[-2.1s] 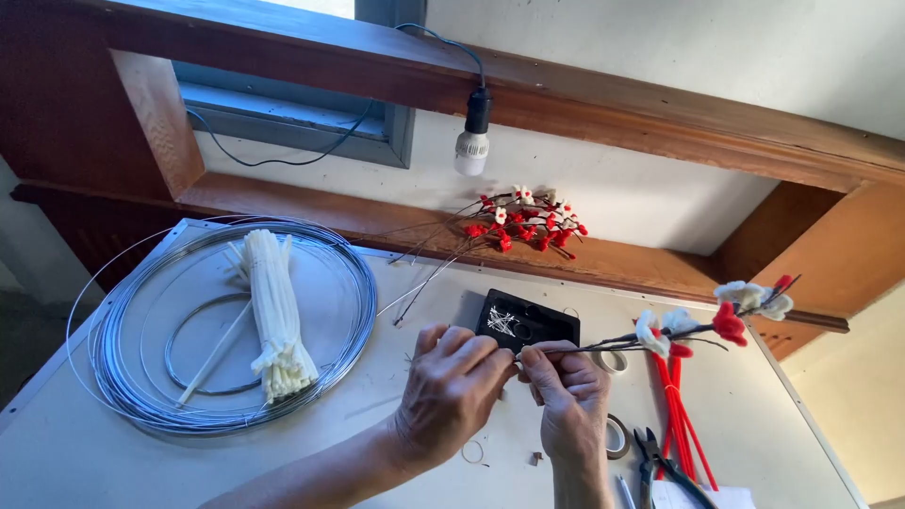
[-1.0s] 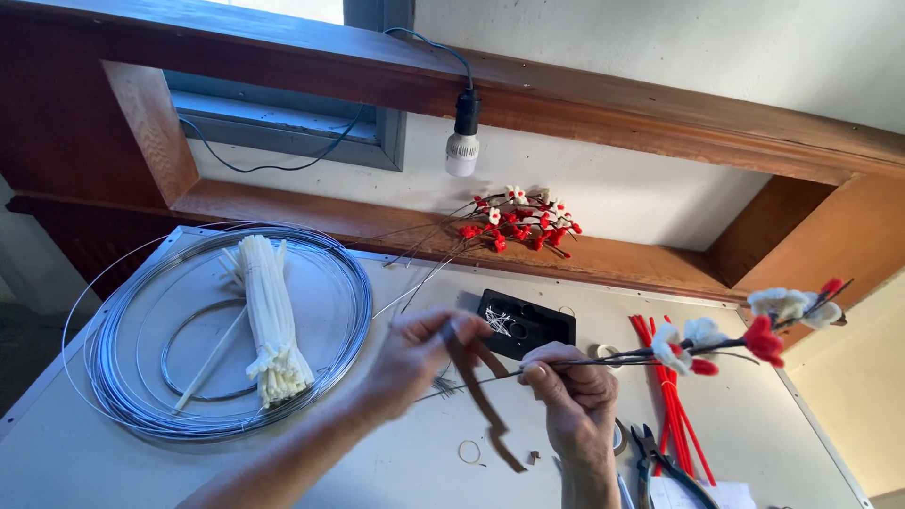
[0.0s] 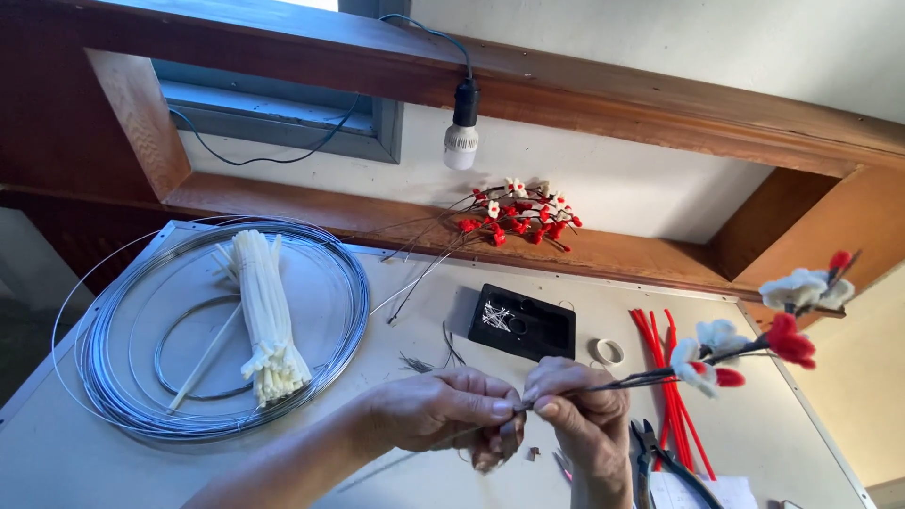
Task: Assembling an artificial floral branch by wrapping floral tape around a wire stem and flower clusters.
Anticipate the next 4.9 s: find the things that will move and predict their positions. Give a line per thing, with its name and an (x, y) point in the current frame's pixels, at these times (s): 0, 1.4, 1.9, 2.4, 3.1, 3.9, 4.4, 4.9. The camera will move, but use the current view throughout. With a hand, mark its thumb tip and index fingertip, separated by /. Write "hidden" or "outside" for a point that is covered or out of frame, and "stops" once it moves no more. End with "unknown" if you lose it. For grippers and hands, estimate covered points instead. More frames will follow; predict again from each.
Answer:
wire branch with red and white flowers: (633, 380) (637, 346) (558, 291) (587, 321) (601, 330) (615, 335) (600, 324) (609, 328)
strip of brown floral tape: (498, 438) hidden (471, 403) (471, 409) (501, 395) (411, 346) (455, 422) (472, 410)
left hand: (507, 414)/(514, 435) (523, 374)/(517, 376) (487, 335)/(480, 347) (507, 349)/(509, 352) (504, 364)/(508, 350) (527, 358)/(512, 347) (494, 407)/(497, 381) (500, 346)/(504, 342)
right hand: (541, 404)/(532, 398) (541, 359)/(536, 367) (516, 335)/(498, 327) (511, 338)/(507, 342) (532, 335)/(530, 339) (540, 351)/(538, 345) (520, 355)/(517, 355) (527, 347)/(524, 345)

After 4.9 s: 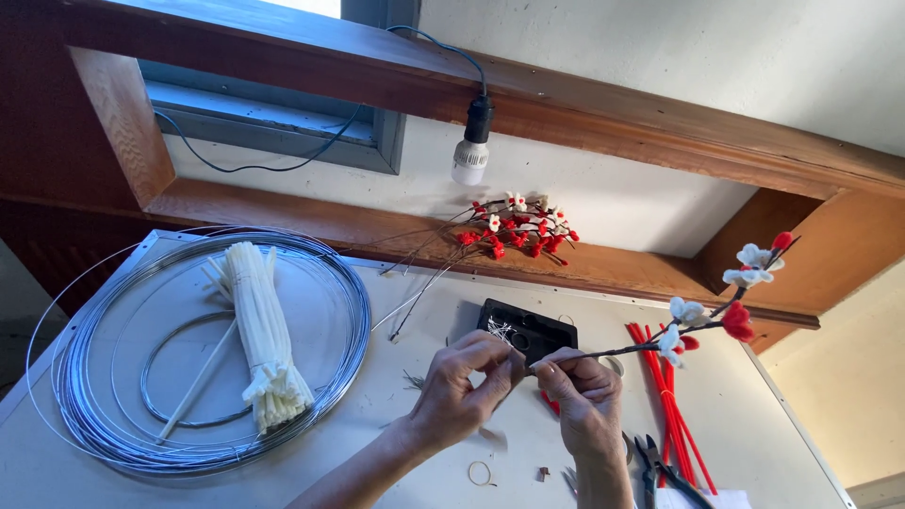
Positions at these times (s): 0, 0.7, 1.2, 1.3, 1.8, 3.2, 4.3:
wire branch with red and white flowers: (626, 349) (657, 362) (673, 361) (668, 357) (629, 359) (609, 359) (664, 346)
strip of brown floral tape: (491, 434) (540, 382) (524, 376) (438, 333) (445, 360) (407, 369) (482, 434)
left hand: (518, 367)/(522, 363) (544, 397)/(505, 411) (507, 389)/(516, 430) (425, 324)/(435, 347) (402, 285)/(403, 262) (401, 312)/(419, 316) outside
right hand: (541, 367)/(537, 365) (562, 362)/(558, 354) (587, 350)/(585, 344) (580, 363)/(574, 361) (551, 379)/(547, 378) (506, 404)/(505, 407) (576, 352)/(569, 346)

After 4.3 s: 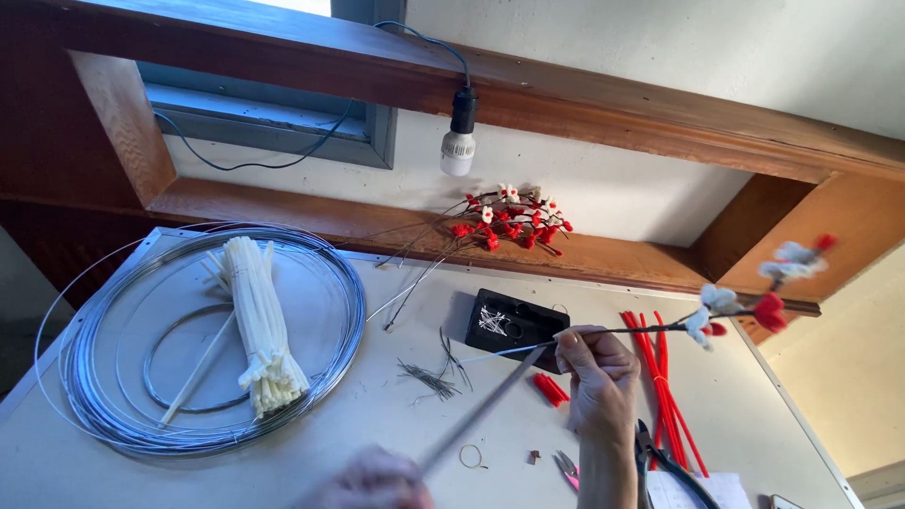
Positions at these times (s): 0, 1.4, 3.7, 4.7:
strip of brown floral tape: (474, 418) (415, 397) (419, 395) (490, 409)
left hand: (421, 493)/(421, 508) (321, 459)/(336, 450) (354, 446)/(374, 450) (428, 490)/(432, 475)

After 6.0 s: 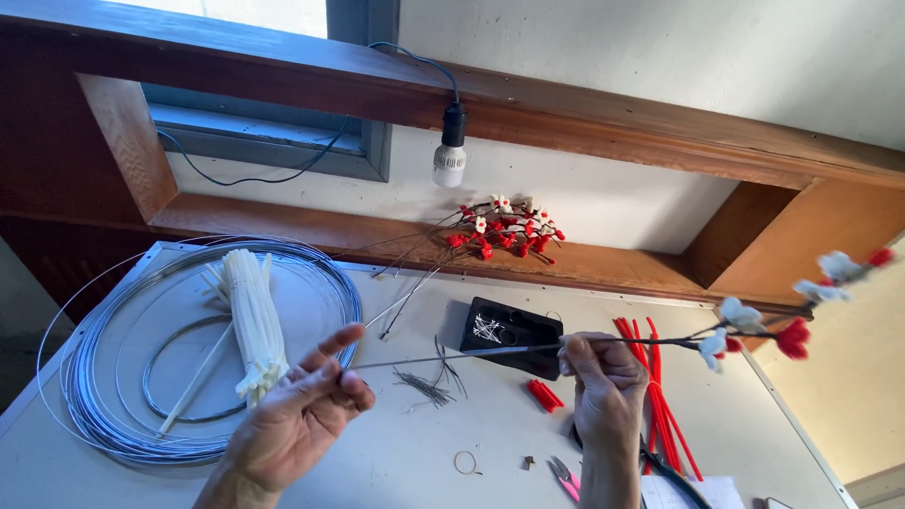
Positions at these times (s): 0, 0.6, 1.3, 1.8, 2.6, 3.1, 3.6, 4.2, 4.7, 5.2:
wire branch with red and white flowers: (658, 341) (626, 354) (663, 349) (650, 352) (665, 354) (646, 358) (687, 349) (664, 364) (670, 351) (679, 340)
strip of brown floral tape: (424, 361) (459, 370) (539, 428) (545, 412) (444, 405) (509, 432) (465, 422) (502, 415) (500, 415) (463, 410)
left hand: (333, 371)/(359, 329) (395, 345)/(403, 330) outside/(456, 500) (516, 407)/(503, 342) (349, 366)/(372, 374) (481, 404)/(512, 434) (369, 438)/(386, 439) (442, 410)/(438, 409) (455, 430)/(453, 449) (371, 434)/(360, 483)
right hand: (571, 346)/(564, 339) (588, 380)/(584, 386) (643, 346)/(632, 354) (604, 355)/(590, 354) (593, 372)/(588, 365) (605, 374)/(594, 379) (612, 356)/(608, 350) (652, 377)/(636, 383) (651, 363)/(654, 364) (582, 355)/(577, 355)

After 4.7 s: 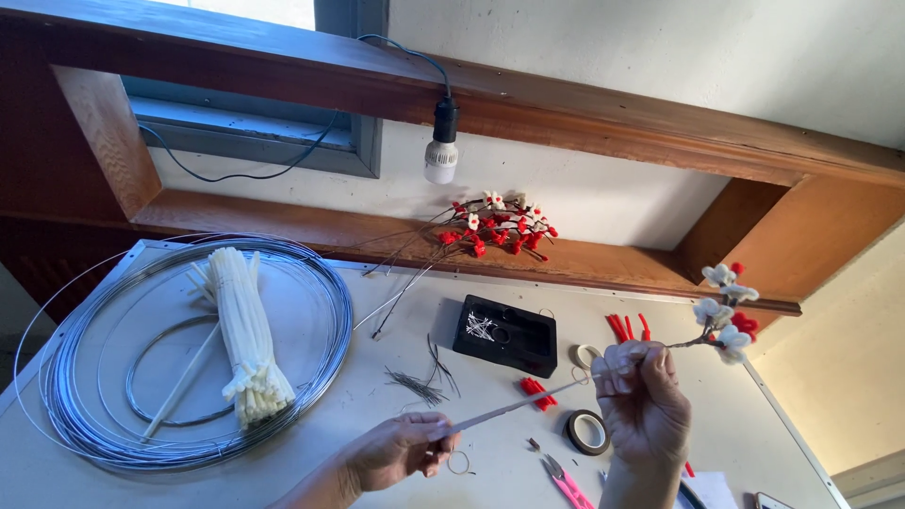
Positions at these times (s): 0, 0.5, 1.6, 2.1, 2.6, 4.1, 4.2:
wire branch with red and white flowers: (665, 348) (673, 338) (665, 347) (609, 350) (659, 342) (668, 342) (673, 343)
strip of brown floral tape: (495, 413) (459, 410) hidden (459, 371) (514, 416) (514, 414) (524, 387)
left hand: (451, 429)/(449, 447) (366, 436)/(355, 486) unknown
right hand: (646, 360)/(649, 362) (578, 353)/(572, 353) (607, 339)/(598, 339) (568, 374)/(556, 379) (599, 335)/(592, 335) (606, 335)/(598, 331) (610, 337)/(601, 332)

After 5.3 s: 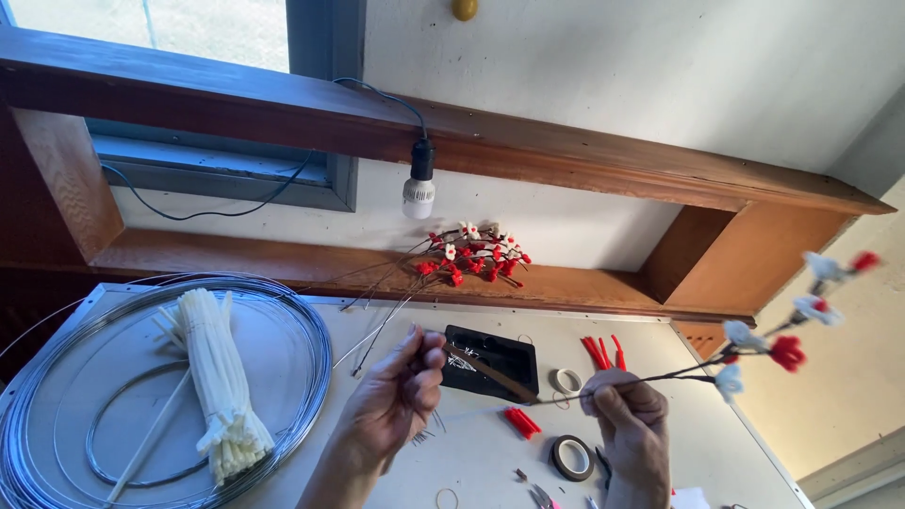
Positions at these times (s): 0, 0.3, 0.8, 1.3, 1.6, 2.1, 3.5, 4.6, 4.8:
wire branch with red and white flowers: (665, 376) (629, 375) (659, 373) (689, 379) (664, 392) (658, 379) (663, 411) (633, 372) (627, 368)
strip of brown floral tape: (481, 368) (515, 405) (556, 422) (520, 414) (456, 389) (532, 434) (499, 494) (501, 450) hidden
left hand: (420, 335)/(444, 344) (463, 358)/(486, 359) (541, 440)/(561, 419) (485, 433)/(494, 457) (451, 357)/(469, 362) (510, 401)/(526, 401) (518, 479)/(522, 475) (443, 366)/(459, 352) (489, 431)/(505, 380)
right hand: (601, 390)/(593, 383) (598, 394)/(594, 405) (629, 372)/(617, 374) (639, 379)/(631, 381) (623, 404)/(608, 410) (622, 393)/(611, 400) (577, 449)/(562, 452) (590, 382)/(580, 385) (579, 374)/(569, 377)

